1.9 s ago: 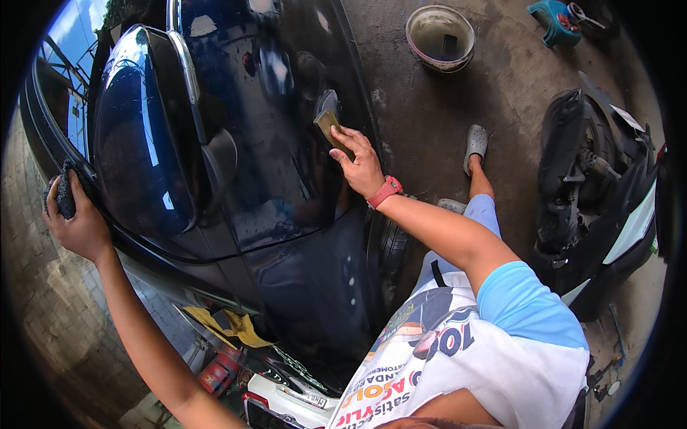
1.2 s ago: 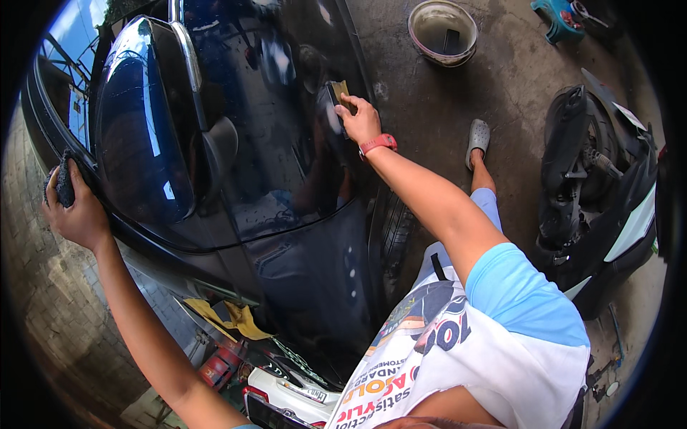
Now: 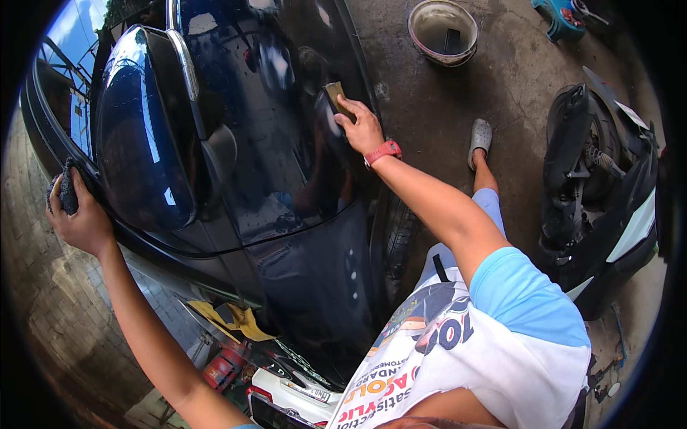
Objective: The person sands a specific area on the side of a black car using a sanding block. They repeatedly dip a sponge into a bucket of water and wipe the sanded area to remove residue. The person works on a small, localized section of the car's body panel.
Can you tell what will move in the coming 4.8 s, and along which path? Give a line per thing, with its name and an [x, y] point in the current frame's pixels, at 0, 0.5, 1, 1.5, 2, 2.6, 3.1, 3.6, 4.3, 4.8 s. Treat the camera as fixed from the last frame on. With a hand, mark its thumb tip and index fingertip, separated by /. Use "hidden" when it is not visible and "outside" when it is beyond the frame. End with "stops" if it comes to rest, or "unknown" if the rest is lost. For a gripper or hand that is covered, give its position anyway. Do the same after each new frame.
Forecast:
sanding block wrapped in yellow-backed sandpaper: [338, 101] [332, 126] [344, 100] [336, 96] [335, 119] [336, 99] [330, 132] [344, 102] [337, 117] [343, 94]
dark grey cloth: [65, 190] [65, 195] [64, 187] [65, 190] [66, 195] [73, 189] [79, 213] [70, 201] [66, 209] [68, 196]
left hand: [72, 171]/[62, 177] [72, 175]/[61, 182] [72, 169]/[60, 175] [72, 170]/[60, 175] [72, 174]/[62, 180] [78, 170]/[68, 176] [75, 191]/[79, 205] [73, 176]/[73, 191] [71, 177]/[71, 195] [73, 169]/[70, 188]
right hand: [337, 119]/[339, 100] [334, 141]/[332, 117] [341, 120]/[343, 100] [331, 113]/[336, 97] [332, 136]/[336, 117] [330, 118]/[336, 101] [327, 143]/[331, 122] [336, 120]/[341, 104] [335, 133]/[338, 113] [337, 108]/[343, 94]

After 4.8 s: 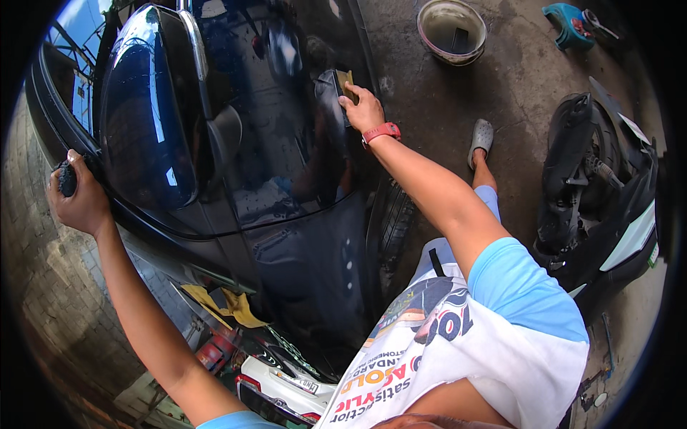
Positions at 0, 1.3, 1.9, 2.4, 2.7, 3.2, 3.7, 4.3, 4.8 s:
sanding block wrapped in yellow-backed sandpaper: [346, 88] [330, 118] [345, 92] [420, 118] [478, 68] [526, 63] [562, 81] [579, 117] [582, 190]
dark grey cloth: [67, 179] [66, 192] [65, 186] [64, 192] [194, 139] [501, 81] [535, 93] [549, 135] [556, 203]
left hand: [73, 152]/[69, 171] [72, 162]/[67, 180] [71, 154]/[69, 175] [64, 167]/[70, 180] [197, 108]/[206, 134] [402, 152]/[375, 120] [352, 148]/[345, 112] [360, 140]/[348, 102] [441, 185]/[416, 165]
right hand: [339, 101]/[346, 88] [328, 133]/[331, 111] [339, 107]/[345, 91] [414, 126]/[417, 106] [488, 62]/[463, 55] [541, 59]/[519, 54] [580, 85]/[554, 62] [601, 122]/[575, 99] [596, 190]/[578, 173]

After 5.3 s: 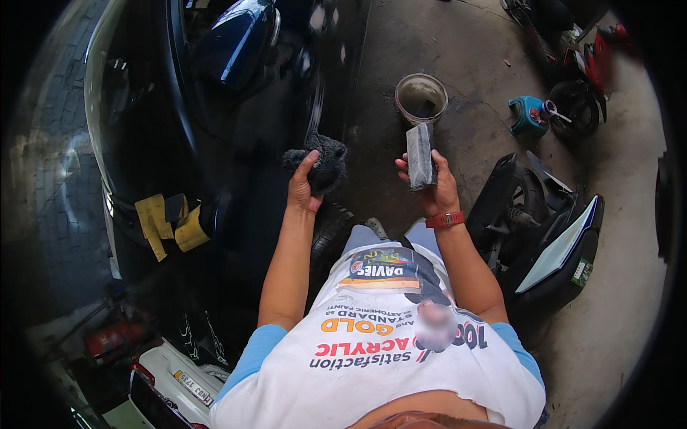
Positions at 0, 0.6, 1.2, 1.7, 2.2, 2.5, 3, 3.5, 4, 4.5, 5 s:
sanding block wrapped in yellow-backed sandpaper: [420, 157] [376, 177] [326, 116] [319, 111] [320, 114] [314, 120] [329, 107] [315, 115] [322, 116] [327, 107] [402, 147]
dark grey cloth: [320, 164] [284, 103] [181, 118] [148, 70] [151, 63] [150, 65] [156, 61] [150, 69] [151, 69] [156, 65] [145, 59]
left hand: [309, 152]/[320, 146] [286, 114]/[294, 105] [190, 109]/[183, 101] [165, 65]/[150, 60] [166, 59]/[153, 54] [167, 60]/[153, 54] [169, 60]/[158, 51] [165, 68]/[155, 56] [165, 70]/[155, 58] [169, 64]/[160, 56] [162, 58]/[149, 57]
right hand: [434, 151]/[416, 148] [376, 170]/[373, 173] [321, 125]/[329, 115] [312, 121]/[321, 112] [313, 122]/[321, 114] [308, 129]/[316, 116] [320, 116]/[328, 109] [311, 125]/[320, 113] [314, 126]/[322, 116] [318, 117]/[327, 110] [395, 151]/[401, 143]

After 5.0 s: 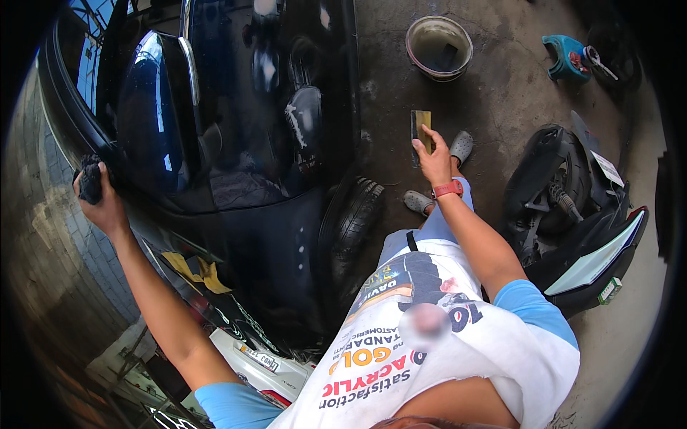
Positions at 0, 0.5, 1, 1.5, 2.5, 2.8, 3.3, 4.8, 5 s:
sanding block wrapped in yellow-backed sandpaper: [422, 134] [517, 95] [535, 112] [534, 169] [433, 43] [432, 37] [424, 48] outside outside
dark grey cloth: [90, 180] [286, 181] [359, 58] [369, 61] [410, 41] [415, 39] [413, 49] [194, 23] [228, 24]
left hand: [103, 167]/[92, 172] [290, 182]/[298, 172] [369, 63]/[352, 59] [372, 42]/[381, 63] [414, 30]/[407, 43] [419, 47]/[411, 35] [412, 50]/[407, 48] [217, 26]/[205, 14] [237, 32]/[239, 14]
right hand: [413, 141]/[420, 127] [510, 100]/[516, 91] [527, 118]/[535, 113] [525, 175]/[534, 175] [436, 46]/[442, 44] [427, 48]/[433, 39] [421, 43]/[428, 44] outside outside

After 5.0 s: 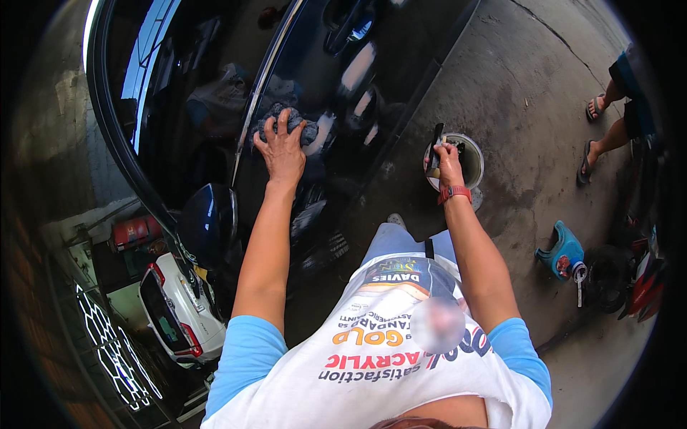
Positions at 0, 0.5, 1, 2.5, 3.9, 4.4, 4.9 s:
sanding block wrapped in yellow-backed sandpaper: [435, 149] [351, 140] [340, 118] [334, 121] [352, 118] [345, 108] [316, 139]
dark grey cloth: [288, 127] [260, 89] [248, 120] [261, 123] [266, 123] [259, 124] [262, 127]
left hand: [292, 140]/[302, 122] [242, 98]/[266, 94] [226, 125]/[247, 120] [241, 126]/[263, 112] [244, 128]/[265, 116] [242, 132]/[262, 123] [246, 133]/[264, 124]
right hand: [435, 143]/[438, 140] [338, 146]/[361, 131] [320, 126]/[346, 114] [322, 131]/[342, 117] [332, 127]/[351, 117] [326, 115]/[348, 106] [306, 145]/[327, 131]

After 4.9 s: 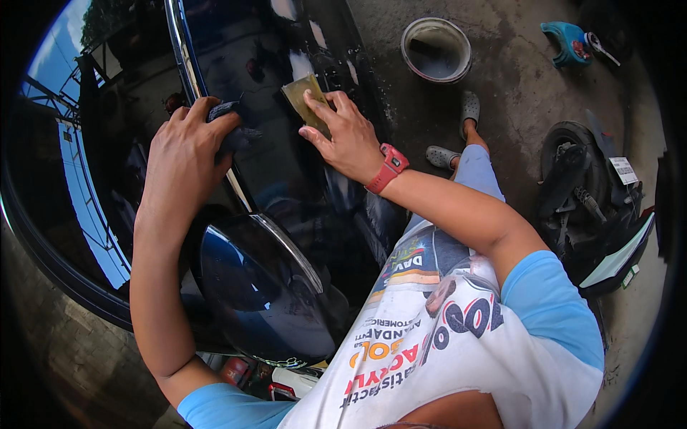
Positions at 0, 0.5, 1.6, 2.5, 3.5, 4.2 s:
sanding block wrapped in yellow-backed sandpaper: [307, 102] [318, 91] [309, 49] [292, 85] [322, 78] [331, 109]
dark grey cloth: [230, 129] [230, 127] [228, 132] [215, 132] [224, 129] [223, 131]
left hand: [217, 154]/[229, 122] [215, 156]/[228, 123] [216, 160]/[228, 125] [205, 154]/[210, 117] [210, 153]/[217, 116] [209, 152]/[218, 114]
right hand: [302, 117]/[310, 84] [317, 117]/[320, 86] [302, 72]/[309, 48] [288, 106]/[295, 76] [320, 106]/[322, 78] [329, 126]/[330, 98]

